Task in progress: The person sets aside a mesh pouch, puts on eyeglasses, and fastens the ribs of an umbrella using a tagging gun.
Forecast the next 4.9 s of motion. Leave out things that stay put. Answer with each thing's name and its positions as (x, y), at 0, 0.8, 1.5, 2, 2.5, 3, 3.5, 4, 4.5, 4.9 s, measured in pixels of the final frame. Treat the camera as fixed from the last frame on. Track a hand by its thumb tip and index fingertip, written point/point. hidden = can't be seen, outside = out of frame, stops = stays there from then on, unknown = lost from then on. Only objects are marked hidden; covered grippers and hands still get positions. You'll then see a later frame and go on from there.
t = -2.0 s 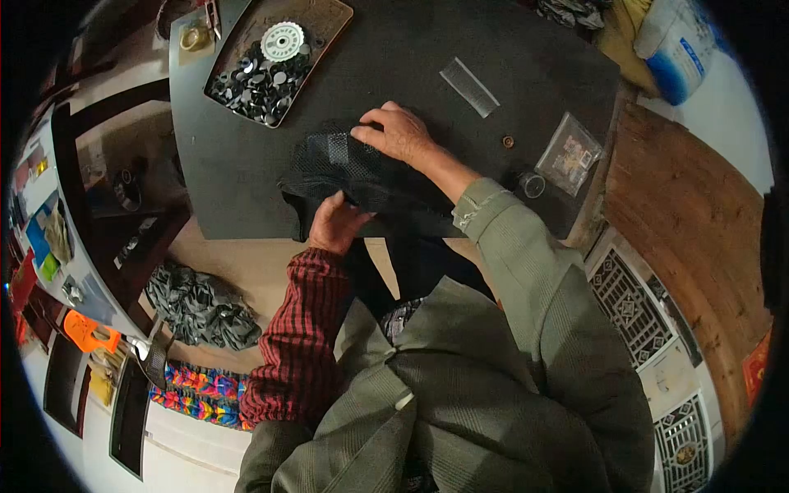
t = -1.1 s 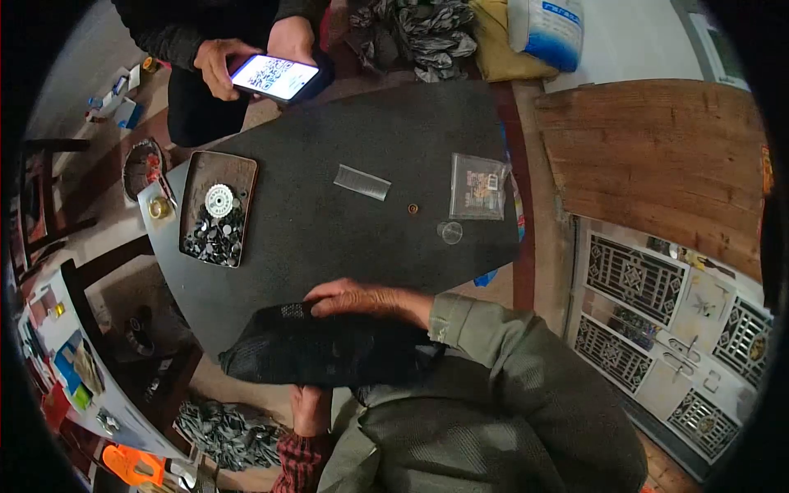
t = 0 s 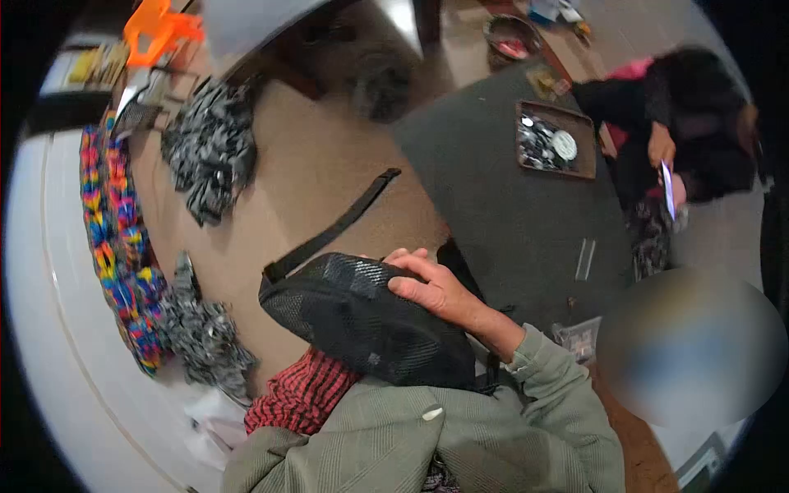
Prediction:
black mesh pouch: (367, 318) (194, 350) (149, 361) (137, 335) (105, 318) (94, 303) (80, 271) (74, 237) (68, 214) (74, 186)
left hand: (402, 285)/(423, 257) (181, 313)/(170, 313) (149, 336)/(142, 334) (129, 319)/(125, 319) (103, 310)/(97, 309) (92, 290)/(88, 291) (79, 258)/(75, 258) (73, 222)/(70, 224) (69, 197)/(66, 200) (77, 169)/(72, 172)

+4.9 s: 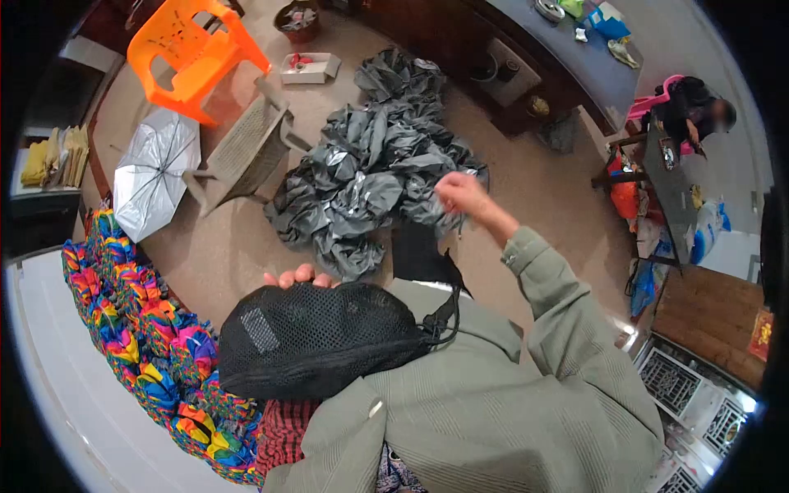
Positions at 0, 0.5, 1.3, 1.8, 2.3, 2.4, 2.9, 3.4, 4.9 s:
black mesh pouch: (320, 339) (401, 146) (428, 96) (447, 87) (460, 93) (462, 93) (456, 94) (418, 105) (120, 299)
left hand: (268, 276)/(282, 288) (356, 120)/(383, 108) (396, 82)/(421, 70) (419, 72)/(444, 63) (431, 80)/(454, 71) (433, 81)/(456, 72) (426, 83)/(450, 73) (398, 97)/(418, 86) (118, 273)/(110, 273)
right hand: (438, 187)/(439, 191) (541, 44)/(546, 40) (544, 45)/(555, 44) (535, 51)/(545, 49) (535, 52)/(544, 48) (535, 53)/(544, 49) (534, 54)/(543, 49) (536, 51)/(545, 50) (116, 256)/(118, 253)

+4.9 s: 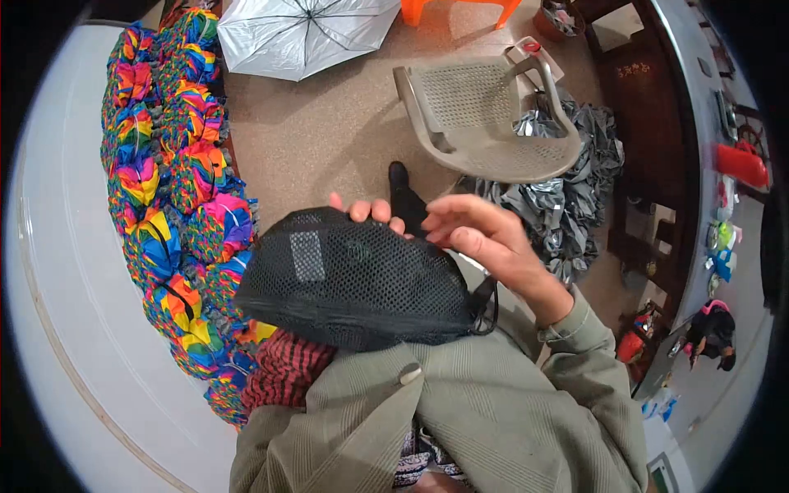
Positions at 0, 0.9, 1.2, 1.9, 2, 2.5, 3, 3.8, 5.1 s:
black mesh pouch: (353, 279) outside outside outside outside outside outside (545, 0) (581, 119)
left hand: (336, 196)/(357, 214) outside outside outside outside outside outside outside unknown
right hand: (455, 233)/(436, 212) outside outside unknown

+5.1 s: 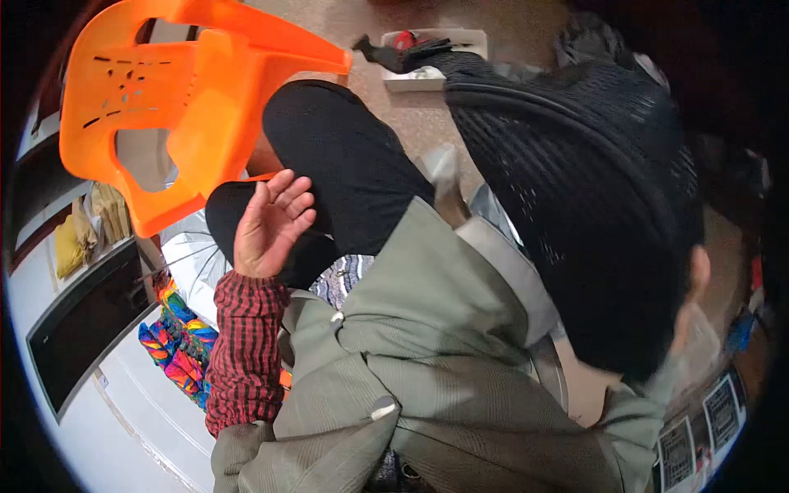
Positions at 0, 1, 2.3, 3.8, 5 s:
black mesh pouch: (589, 203) (550, 303) (540, 274) (558, 277) (536, 266)
right hand: (678, 219)/(662, 197) (579, 294)/(574, 286) (565, 272)/(558, 268) (586, 266)/(585, 265) (558, 258)/(558, 253)

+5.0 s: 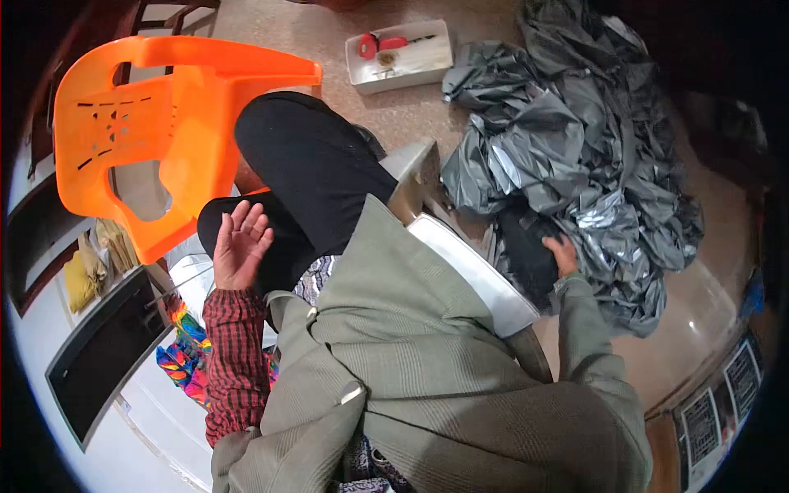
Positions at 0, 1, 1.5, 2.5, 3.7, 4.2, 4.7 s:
open silver umbrella: (191, 274) (191, 274) (207, 272) (237, 278) (201, 327) (174, 291) (123, 199)
left hand: (224, 216)/(245, 204) (208, 302)/(212, 299) (273, 270)/(267, 272) (318, 318)/(320, 317) (165, 382)/(170, 378) unknown
right hand: (549, 240)/(550, 234) (277, 88)/(277, 87) (279, 120)/(284, 118) (359, 109)/(360, 104) (363, 31)/(367, 32) unknown

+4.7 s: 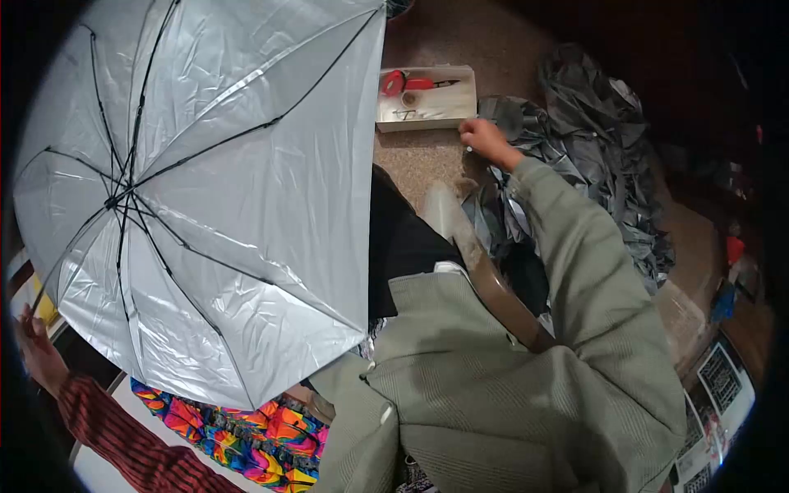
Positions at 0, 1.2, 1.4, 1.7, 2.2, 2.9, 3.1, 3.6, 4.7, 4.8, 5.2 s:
open silver umbrella: (121, 200) (130, 194) (129, 195) (129, 196) (125, 211) (120, 206) (115, 220) (120, 213) (137, 180) (138, 179) (131, 193)
red tagging gun: (403, 84) (406, 109) (415, 109) (431, 109) (466, 109) (490, 53) (242, 140) (240, 209) stops
right hand: (465, 136)/(464, 134) (414, 116)/(419, 113) (409, 113)/(410, 109) (412, 116)/(413, 112) (468, 131)/(466, 134) (488, 90)/(480, 83) (263, 191)/(266, 164) (358, 12)/outside (384, 141)/(385, 141) (381, 139)/(382, 139) (389, 120)/(389, 119)

